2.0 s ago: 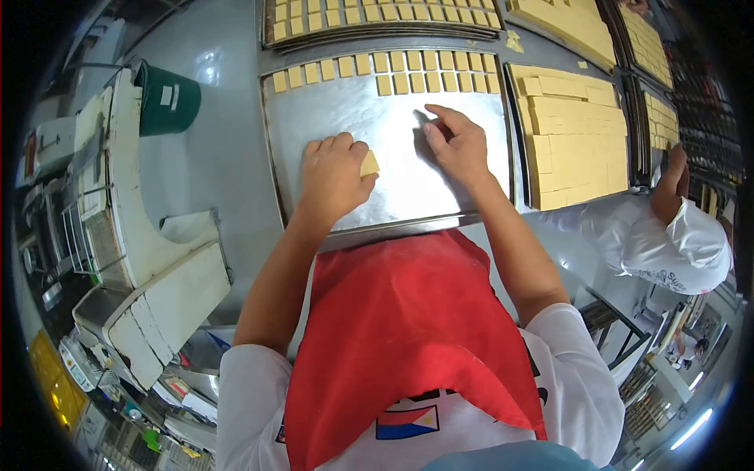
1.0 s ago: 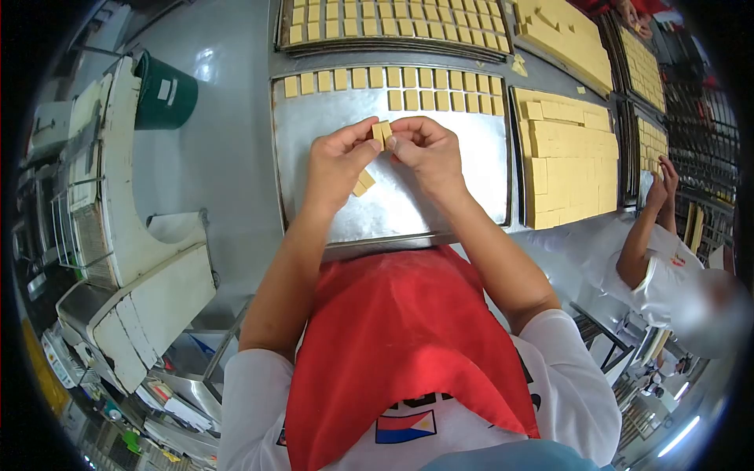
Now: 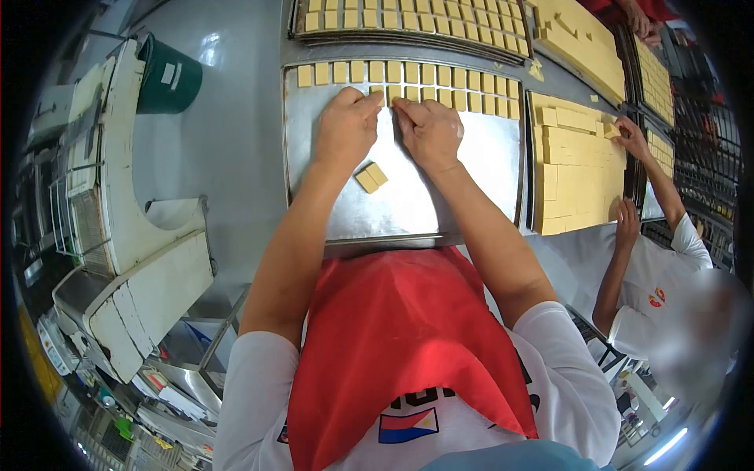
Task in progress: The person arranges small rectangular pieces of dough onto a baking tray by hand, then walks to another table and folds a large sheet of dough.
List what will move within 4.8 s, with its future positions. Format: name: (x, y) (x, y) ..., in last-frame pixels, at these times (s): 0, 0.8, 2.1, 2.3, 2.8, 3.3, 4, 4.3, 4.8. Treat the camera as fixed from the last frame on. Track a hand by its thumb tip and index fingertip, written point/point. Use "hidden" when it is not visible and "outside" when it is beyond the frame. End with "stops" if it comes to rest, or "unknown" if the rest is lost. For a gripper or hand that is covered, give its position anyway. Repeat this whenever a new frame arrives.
small rectangular dough piece: hidden hidden (345, 127) (333, 130) (341, 98) stops
small rectangular dough piece: (376, 174) (377, 177) (363, 124) (360, 124) (360, 95) stops
small rectangular dough piece: (366, 181) (366, 181) (366, 181) (366, 181) (366, 181) (366, 181) (366, 181) (366, 181) (348, 142)
left hand: (376, 109)/(382, 95) (382, 186)/(367, 165) (336, 140)/(338, 114) (329, 138)/(335, 114) (337, 111)/(343, 95) (339, 109)/(342, 93) (340, 109)/(343, 96) (358, 155)/(340, 130) (343, 165)/(331, 133)
right hand: (400, 111)/(398, 106) (435, 134)/(440, 115) (363, 143)/(366, 128) (363, 143)/(364, 133) (363, 112)/(361, 107) (367, 109)/(366, 102) (384, 106)/(382, 99) (396, 110)/(397, 100) (350, 145)/(350, 147)

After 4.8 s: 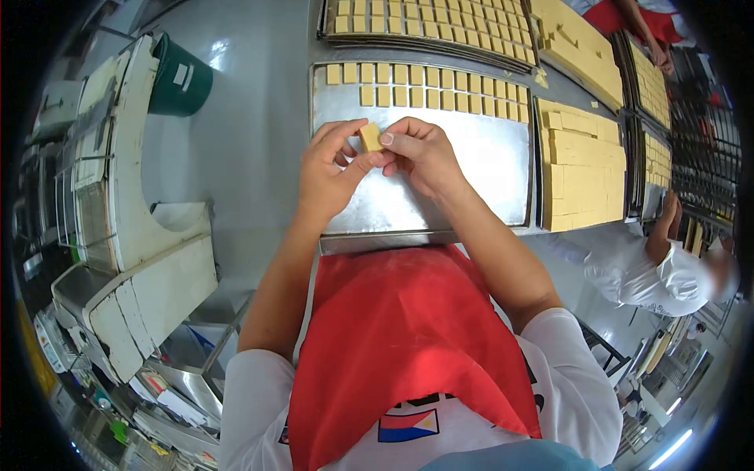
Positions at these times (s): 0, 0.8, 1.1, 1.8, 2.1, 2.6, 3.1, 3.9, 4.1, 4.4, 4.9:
small rectangular dough piece: (368, 139) (346, 141) (330, 130) (332, 94) (332, 93) (339, 95) stops
small rectangular dough piece: (373, 138) (355, 139) (352, 129) (350, 96) stops
strip of pre-cut dough pieces: (578, 124) (578, 124) (578, 124) (578, 124) (578, 124) (578, 124) (578, 124) (577, 123) (579, 122) (591, 124) (423, 193)
left hand: (375, 155)/(364, 124) (337, 139)/(342, 123) (332, 138)/(331, 117) (329, 111)/(332, 99) (328, 110)/(334, 98) (326, 112)/(333, 99) (370, 112)/(366, 87) (574, 137)/(567, 115) (573, 130)/(568, 113) (579, 128)/(582, 116) (411, 204)/(405, 182)
right hand: (383, 136)/(381, 139) (358, 140)/(359, 135) (357, 141)/(363, 132) (356, 111)/(354, 105) (355, 109)/(354, 102) (355, 110)/(352, 103) (530, 141)/(531, 129) (585, 130)/(580, 114) (587, 132)/(583, 119) (598, 138)/(598, 126) (475, 181)/(467, 167)

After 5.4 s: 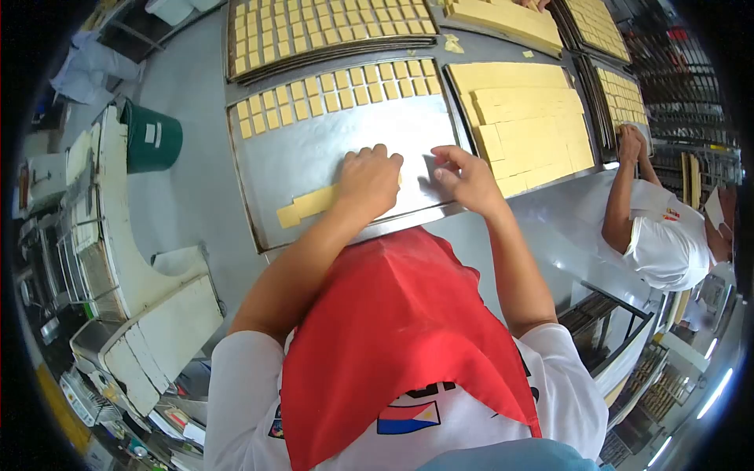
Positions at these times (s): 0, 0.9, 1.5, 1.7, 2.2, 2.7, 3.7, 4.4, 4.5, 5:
small rectangular dough piece: hidden (430, 136) (431, 120) (426, 119) (429, 105) stops
small rectangular dough piece: hidden (437, 136) (450, 112) (446, 117) (441, 103) stops
small rectangular dough piece: hidden hidden hidden hidden hidden hidden (392, 174) (405, 140) (406, 138) (414, 124)
small rectangular dough piece: hidden hidden hidden hidden hidden hidden (397, 171) (411, 139) (413, 137) (419, 121)
left hand: (395, 187)/(392, 167) (426, 134)/(424, 125) (429, 123)/(426, 113) (426, 130)/(425, 108) (429, 118)/(431, 104) (429, 117)/(430, 103) (396, 185)/(390, 160) (402, 143)/(403, 128) (403, 139)/(405, 126) (410, 125)/(411, 116)
right hand: (439, 174)/(436, 152) (440, 140)/(440, 132) (451, 124)/(453, 119) (449, 132)/(451, 124) (451, 114)/(446, 113) (448, 114)/(443, 109) (437, 153)/(435, 138) (414, 146)/(415, 139) (416, 143)/(417, 136) (426, 136)/(425, 125)

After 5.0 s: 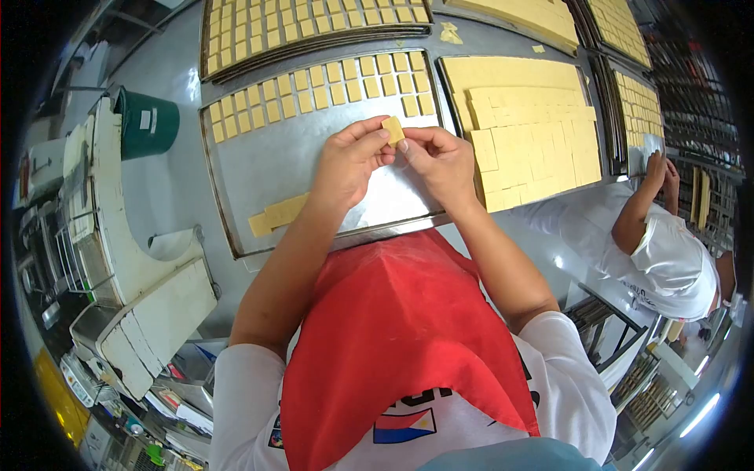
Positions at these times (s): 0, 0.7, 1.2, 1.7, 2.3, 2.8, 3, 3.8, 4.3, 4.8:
small rectangular dough piece: (390, 132) (392, 132) (369, 131) (376, 113) stops
small rectangular dough piece: (396, 128) (401, 129) (400, 126) (393, 107) stops
small rectangular dough piece: hidden hidden hidden hidden hidden hidden hidden (350, 162) (349, 144) (343, 119)
small rectangular dough piece: hidden hidden hidden hidden hidden hidden (348, 192) (358, 161) (366, 140) (358, 116)
left hand: (383, 133)/(389, 120) (385, 129)/(395, 123) (371, 144)/(372, 120) (380, 128)/(379, 109) (380, 124)/(379, 106) (360, 185)/(349, 157) (349, 209)/(342, 182) (345, 167)/(348, 145) (344, 149)/(344, 129) (345, 133)/(343, 116)
right hand: (401, 146)/(402, 132) (407, 137)/(408, 130) (408, 140)/(403, 132) (403, 122)/(398, 115) (401, 118)/(399, 108) (399, 117)/(401, 100) (410, 139)/(412, 117) (358, 168)/(363, 157) (366, 153)/(372, 142) (367, 130)/(366, 126)

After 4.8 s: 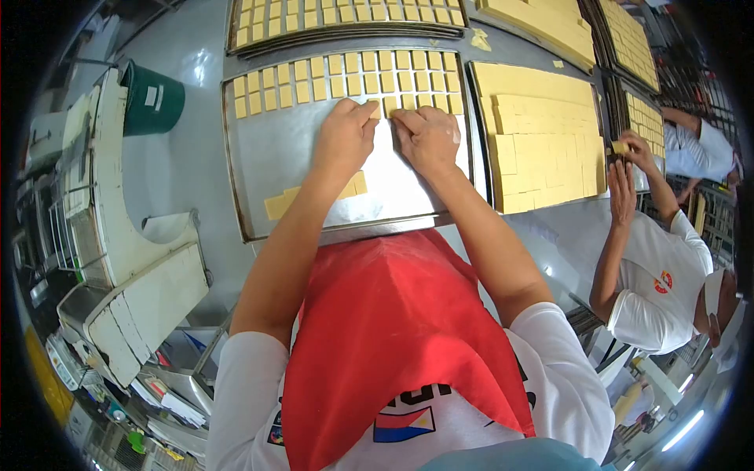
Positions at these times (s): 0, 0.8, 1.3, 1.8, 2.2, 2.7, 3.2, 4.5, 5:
small rectangular dough piece: hidden hidden hidden (353, 159) (350, 148) (336, 129) (339, 111) stops
small rectangular dough piece: hidden hidden (361, 183) (360, 156) (357, 147) (359, 124) (355, 108) stops
left hand: (376, 123)/(376, 105) (376, 119)/(374, 103) (358, 199)/(355, 173) (362, 180)/(352, 144) (344, 152)/(348, 133) (339, 138)/(337, 115) (344, 125)/(341, 108) (335, 122)/(333, 104) (349, 199)/(343, 169)
right hand: (398, 123)/(397, 118) (398, 121)/(397, 115) (423, 153)/(424, 134) (366, 164)/(365, 159) (359, 154)/(360, 142) (365, 138)/(363, 130) (362, 123)/(360, 115) (418, 109)/(416, 98) (417, 110)/(416, 98)

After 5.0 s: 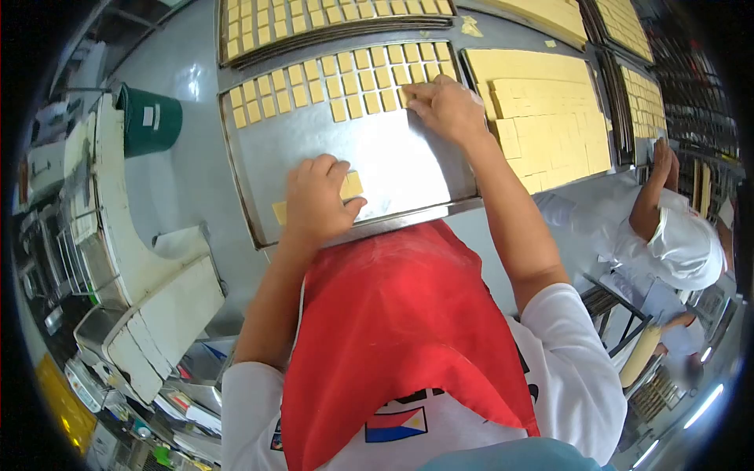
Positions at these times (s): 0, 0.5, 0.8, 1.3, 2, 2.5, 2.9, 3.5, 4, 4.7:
small rectangular dough piece: hidden (348, 163) (343, 143) (311, 149) (302, 136) (305, 120) stops
small rectangular dough piece: (353, 184) (355, 164) (351, 142) (318, 145) (323, 129) (321, 115) stops
small rectangular dough piece: hidden hidden hidden hidden hidden hidden hidden (346, 190) (308, 163) (269, 153)
small rectangular dough piece: hidden hidden hidden hidden hidden (344, 186) (344, 186) (351, 187) (317, 159) (292, 144)
left hand: (356, 196)/(347, 168) (359, 186)/(352, 155) (355, 163)/(345, 126) (307, 158)/(307, 132) (301, 142)/(298, 124) (307, 134)/(306, 117) (307, 133)/(305, 116) (348, 200)/(347, 172) (308, 172)/(304, 145) (273, 162)/(268, 138)
right hand: (414, 102)/(412, 91) (394, 160)/(389, 153) (364, 153)/(363, 154) (321, 152)/(324, 142) (331, 143)/(329, 134) (329, 128)/(326, 123) (329, 128)/(327, 121) (376, 164)/(372, 152) (316, 167)/(322, 160) (294, 156)/(295, 148)

